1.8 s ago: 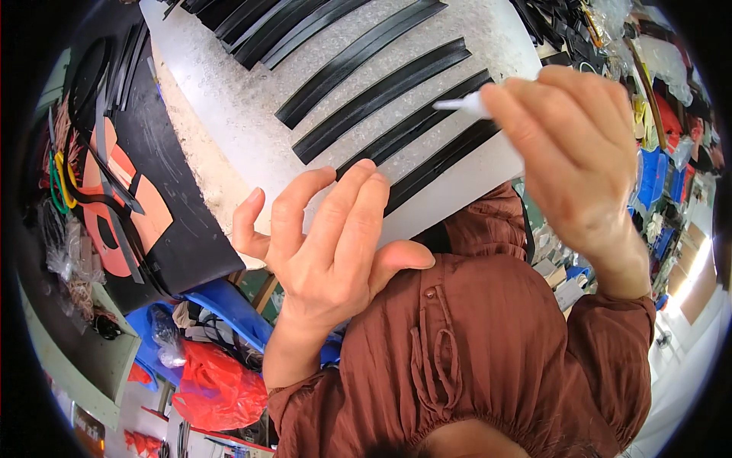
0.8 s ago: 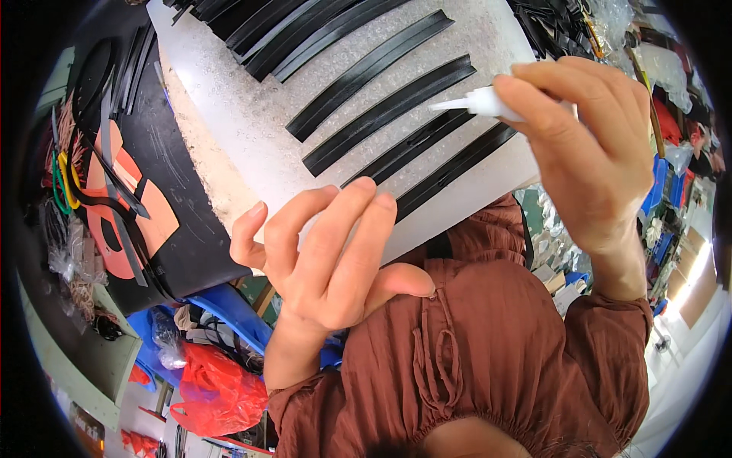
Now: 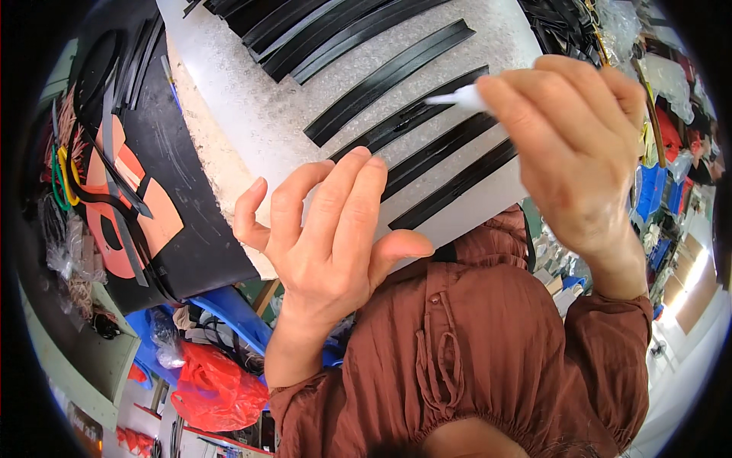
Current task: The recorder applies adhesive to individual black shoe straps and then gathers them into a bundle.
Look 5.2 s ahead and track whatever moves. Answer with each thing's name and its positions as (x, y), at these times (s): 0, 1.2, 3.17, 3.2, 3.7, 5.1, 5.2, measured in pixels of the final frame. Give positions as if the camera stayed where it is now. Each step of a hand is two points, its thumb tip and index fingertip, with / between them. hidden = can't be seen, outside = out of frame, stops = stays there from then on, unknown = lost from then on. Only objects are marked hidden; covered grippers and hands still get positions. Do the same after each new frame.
small white glue bottle: (474, 97) (453, 54) hidden hidden hidden hidden hidden
black shoe strap: (456, 185) (456, 185) (477, 197) (478, 200) (470, 197) (462, 197) (462, 198)
left hand: (436, 239)/(365, 157) (420, 208)/(347, 128) (404, 225)/(402, 223) (406, 227)/(405, 226) (421, 234)/(453, 201) (438, 237)/(443, 203) (439, 240)/(441, 206)
right hand: (523, 129)/(495, 87) (503, 73)/(469, 34) (523, 170)/(515, 154) (523, 172)/(515, 156) (498, 197)/(480, 181) (485, 216)/(478, 181) (486, 219)/(478, 185)

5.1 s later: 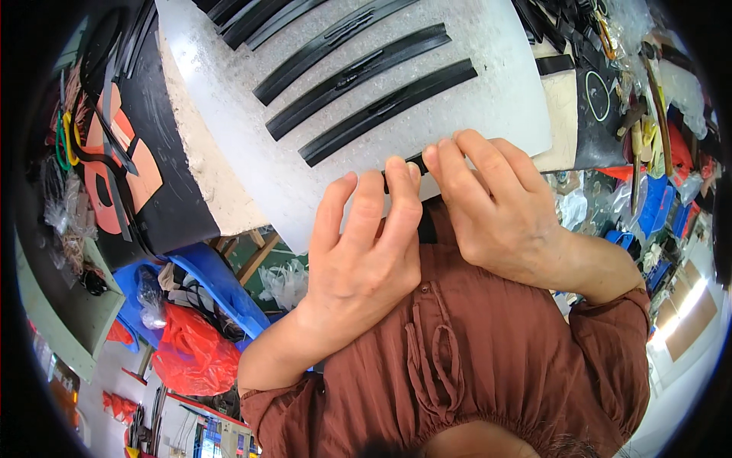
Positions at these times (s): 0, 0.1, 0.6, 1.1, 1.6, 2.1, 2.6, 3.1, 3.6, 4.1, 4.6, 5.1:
black shoe strap: (387, 106) (387, 106) (392, 100) (395, 117) (405, 116) (403, 118) (403, 119) (400, 120) stops
left hand: (395, 209)/(400, 171) (396, 212)/(398, 175) (334, 160)/(331, 137) (351, 152)/(340, 150) (361, 163)/(385, 123) (363, 171)/(383, 123) (366, 172)/(381, 120) (368, 171)/(380, 129) (368, 176)/(379, 132) (372, 171)/(378, 129) (304, 140)/(298, 109) (310, 130)/(295, 129)
right hand: (450, 191)/(440, 151) (451, 194)/(440, 155) (478, 88)/(470, 68) (472, 99)/(470, 81) (468, 136)/(422, 98) (466, 138)/(419, 108) (460, 141)/(423, 111) (447, 151)/(433, 123) (440, 148)/(430, 124) (444, 151)/(430, 126) (461, 93)/(444, 57) (453, 68)/(448, 47)

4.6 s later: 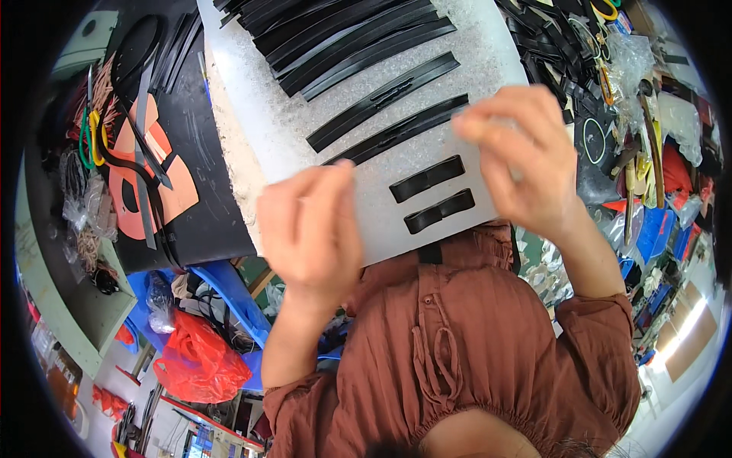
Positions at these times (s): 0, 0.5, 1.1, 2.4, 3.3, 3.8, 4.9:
black shoe strap: (396, 133) (404, 141) (414, 138) stops
black shoe strap: (381, 97) (381, 97) (381, 97) (381, 97) (381, 97) (379, 100) (395, 92)
left hand: (345, 182)/(346, 158) (352, 174)/(342, 174) (382, 161)/(397, 141) (380, 189)/(390, 147) (379, 193)/(395, 145) (328, 139)/(320, 109) (355, 139)/(376, 98)
right hand: (476, 151)/(466, 124) (471, 130)/(470, 114) (468, 160)/(429, 128) (454, 170)/(433, 130) (452, 168)/(433, 133) (456, 76)/(435, 51) (444, 103)/(422, 71)

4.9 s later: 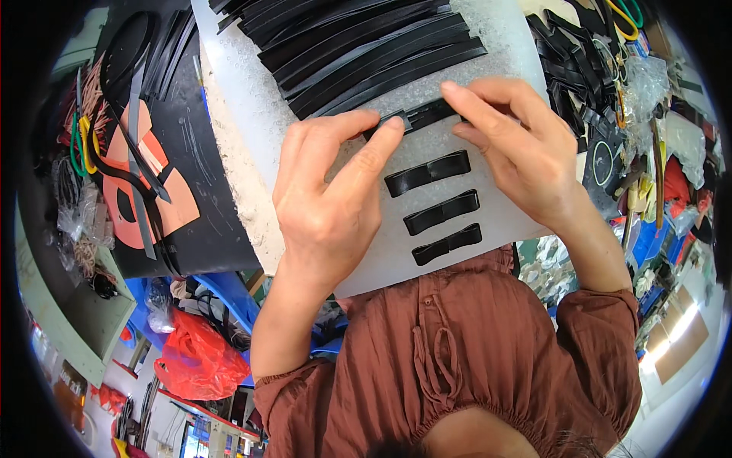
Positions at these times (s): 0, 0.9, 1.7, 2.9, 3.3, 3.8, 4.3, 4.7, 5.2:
small white glue bottle: hidden hidden hidden hidden hidden outside outside (483, 110) (448, 117)
left hand: (368, 163)/(393, 123) (367, 165)/(392, 125) (368, 170)/(389, 124) (376, 169)/(385, 130) (378, 169)/(385, 131) (341, 157)/(376, 118) (321, 174)/(342, 153) (351, 172)/(378, 155) (362, 172)/(380, 150)
right hand: (463, 129)/(446, 98) (461, 152)/(427, 103) (456, 151)/(431, 109) (452, 149)/(431, 113) (458, 154)/(425, 112) (511, 82)/(489, 50) outside (517, 109)/(493, 76) (512, 129)/(466, 87)

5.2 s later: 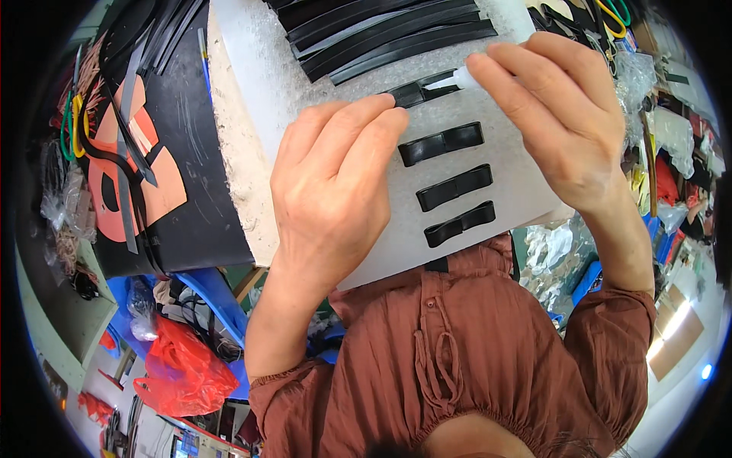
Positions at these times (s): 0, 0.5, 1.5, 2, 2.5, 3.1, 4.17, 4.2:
small white glue bottle: (468, 78) (495, 136) (506, 216) (578, 127) outside hidden hidden hidden
folded black strap loop: (573, 132) (573, 132) (573, 132) (573, 132) (573, 132) (565, 130) (463, 231) (463, 230)
left hand: (370, 145)/(393, 117) (387, 185)/(420, 167) (424, 259)/(443, 243) (412, 257)/(433, 242) (392, 238)/(429, 230) (415, 236)/(425, 224) (423, 242)/(423, 227) (422, 241)/(423, 226)
right hand: (522, 102)/(481, 55) (532, 169)/(509, 119) (534, 234)/(522, 197) (552, 137)/(562, 102) outside (569, 140)/(576, 134) (487, 229)/(496, 205) (485, 228)/(494, 203)

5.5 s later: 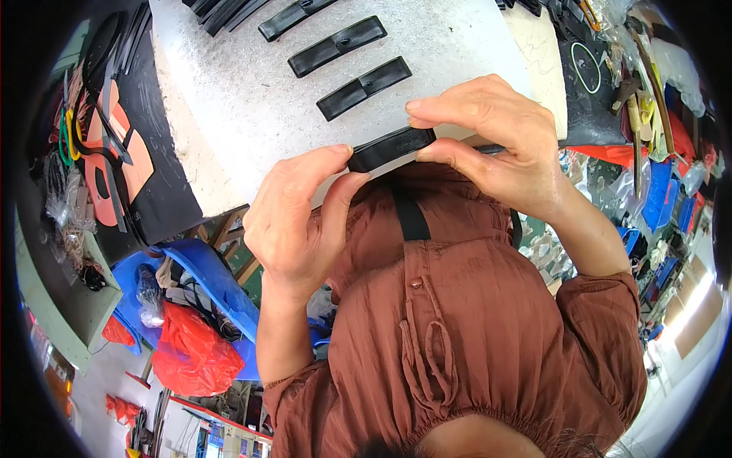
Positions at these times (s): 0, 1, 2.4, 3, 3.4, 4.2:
black shoe strap: (391, 148) (389, 145) (322, 144) (166, 148) (160, 154) (160, 154)
black shoe strap: (364, 88) (364, 88) (364, 88) (364, 88) (364, 88) (380, 118)
folded black strap loop: (392, 150) (390, 148) (326, 140) (166, 148) (160, 153) (160, 153)
folded black strap loop: hidden hidden hidden (485, 60) (491, 57) (382, 113)
left hand: (349, 170)/(335, 147) (349, 189)/(376, 150) (312, 189)/(319, 165) (171, 173)/(159, 162) (335, 132)/(313, 101) (356, 149)/(318, 106)
right hand: (425, 151)/(408, 112) (436, 154)/(410, 145) (549, 3)/outside (517, 90)/(525, 59) (513, 87)/(508, 59) (425, 122)/(403, 69)

